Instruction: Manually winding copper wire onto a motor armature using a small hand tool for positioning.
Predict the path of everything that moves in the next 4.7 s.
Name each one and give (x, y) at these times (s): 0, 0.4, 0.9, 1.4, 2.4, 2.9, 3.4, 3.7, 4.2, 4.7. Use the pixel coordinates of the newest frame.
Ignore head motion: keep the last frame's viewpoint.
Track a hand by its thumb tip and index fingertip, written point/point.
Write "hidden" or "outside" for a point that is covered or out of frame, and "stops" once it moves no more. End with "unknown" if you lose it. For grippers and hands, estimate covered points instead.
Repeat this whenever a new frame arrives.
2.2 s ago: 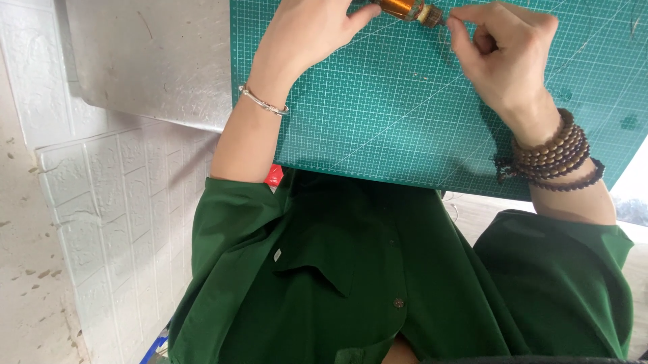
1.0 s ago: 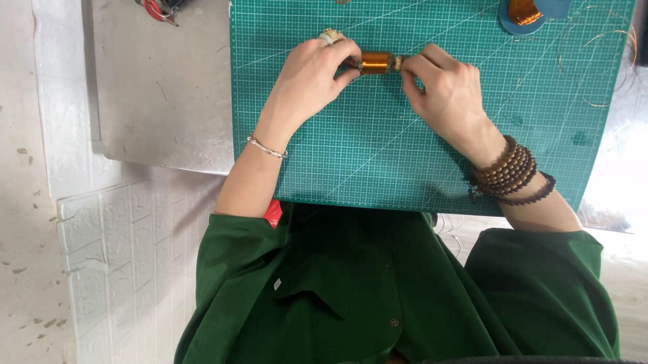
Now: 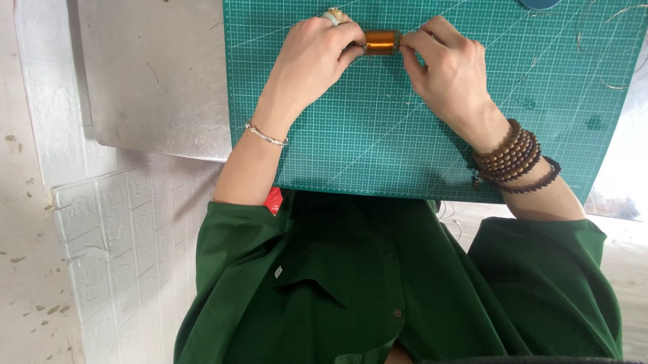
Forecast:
copper-wound motor armature: (381, 42) (380, 38) (376, 31) (376, 31) (377, 37) (379, 57) (405, 57) stops
thin copper wire strand: hidden (339, 31) (330, 0) (285, 7) hidden (343, 105) (396, 126) (398, 118) (404, 97) (402, 91)
left hand: (360, 47)/(358, 43) (340, 31)/(334, 32) outside outside outside outside unknown
right hand: (405, 41)/(405, 41) (462, 36)/(452, 40) outside/(571, 4) outside (407, 45)/(395, 8) (377, 86)/(385, 52) (384, 40)/(375, 30) (450, 48)/(393, 14) (401, 108)/(397, 107) (415, 94)/(403, 80)

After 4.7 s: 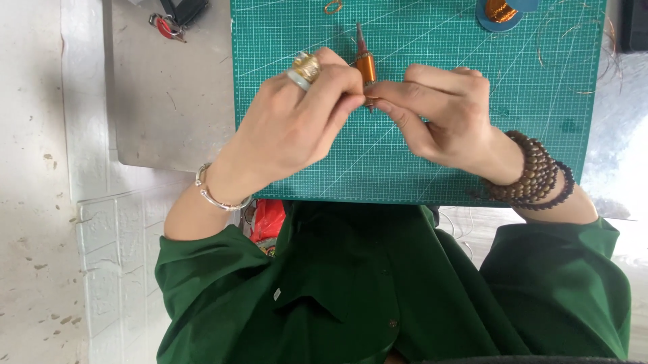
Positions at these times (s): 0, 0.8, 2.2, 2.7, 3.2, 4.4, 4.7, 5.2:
copper-wound motor armature: (366, 69) (366, 69) (375, 67) (336, 73) (343, 75) (340, 74) (338, 79) (343, 79)
thin copper wire strand: (367, 96) (370, 103) hidden hidden hidden (394, 72) (378, 96) hidden
left hand: (358, 90)/(349, 90) (353, 90)/(354, 95) (369, 85)/(379, 53) (322, 79)/(342, 73) (348, 78)/(356, 69) (337, 82)/(330, 83) (336, 96)/(331, 68) (337, 88)/(336, 65)
right hand: (379, 99)/(369, 89) (376, 108)/(372, 107) unknown

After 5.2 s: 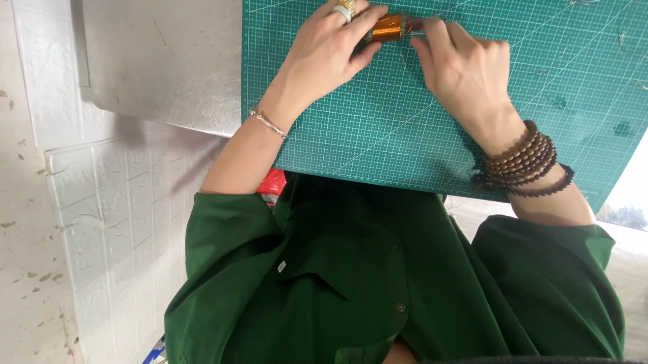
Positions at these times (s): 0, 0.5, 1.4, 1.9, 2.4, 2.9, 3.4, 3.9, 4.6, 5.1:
thin copper wire strand: hidden hidden (410, 59) (426, 50) (510, 43) (515, 32) outside stops
left hand: (375, 39)/(381, 8) (378, 39)/(384, 2) (380, 40)/(386, 1) (377, 41)/(383, 7) (376, 41)/(382, 6) (378, 40)/(382, 5) (387, 34)/(392, 18) (387, 28)/(401, 13) (391, 45)/(400, 14) (392, 46)/(398, 16)
right hand: (413, 34)/(430, 32) (429, 33)/(443, 55) (426, 40)/(442, 51) (446, 23)/(443, 31) (581, 46)/(570, 65) outside (472, 39)/(501, 35) (441, 44)/(442, 9) (399, 42)/(406, 12) (406, 39)/(406, 9)

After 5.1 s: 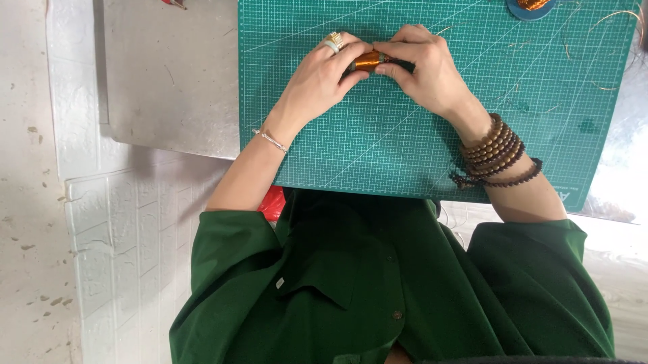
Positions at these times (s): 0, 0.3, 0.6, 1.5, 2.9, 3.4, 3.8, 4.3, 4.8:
left hand: (366, 74)/(368, 49) (375, 74)/(372, 47) (380, 71)/(372, 50) (379, 72)/(370, 51) (366, 71)/(371, 45) (378, 73)/(376, 50) (372, 76)/(373, 55) stops

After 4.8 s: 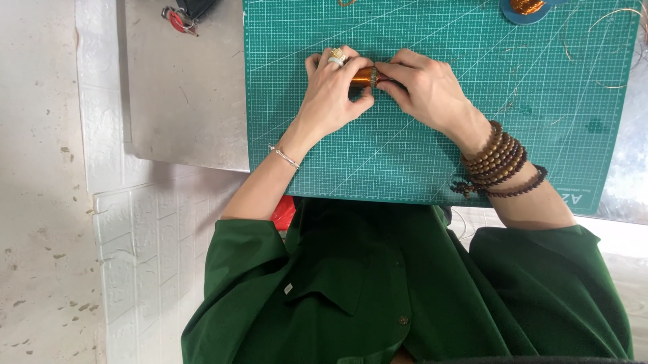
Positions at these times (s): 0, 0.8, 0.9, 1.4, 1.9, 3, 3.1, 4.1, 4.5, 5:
left hand: (372, 90)/(369, 71) (370, 90)/(370, 70) (371, 90)/(371, 72) (371, 89)/(371, 72) (370, 87)/(371, 72) (371, 80)/(370, 70) stops

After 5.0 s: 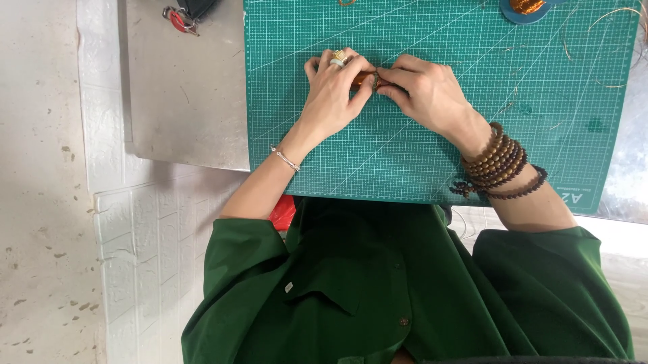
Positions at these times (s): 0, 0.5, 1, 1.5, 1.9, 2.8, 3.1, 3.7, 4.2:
copper-wound motor armature: (361, 80) (362, 81) (361, 82) (358, 82) (360, 79) (351, 69) (322, 52) (314, 46) (353, 73)
thin copper wire strand: hidden hidden hidden (380, 103) (384, 98) (394, 85) (383, 90) (346, 83) (371, 86)
left hand: (371, 78)/(370, 78) (372, 76)/(373, 76) (371, 76)/(372, 72) (368, 72)/(368, 73) (367, 74)/(368, 69) (365, 78)/(354, 58) (337, 49)/(327, 23) (322, 45)/(323, 16) (366, 76)/(364, 48)
right hand: (381, 85)/(377, 72) (380, 86)/(378, 73) (380, 82)/(404, 82) (382, 111)/(378, 114) (382, 78)/(394, 70) (405, 81)/(400, 87) (399, 84)/(392, 96) (367, 123)/(374, 145) (374, 93)/(366, 96)

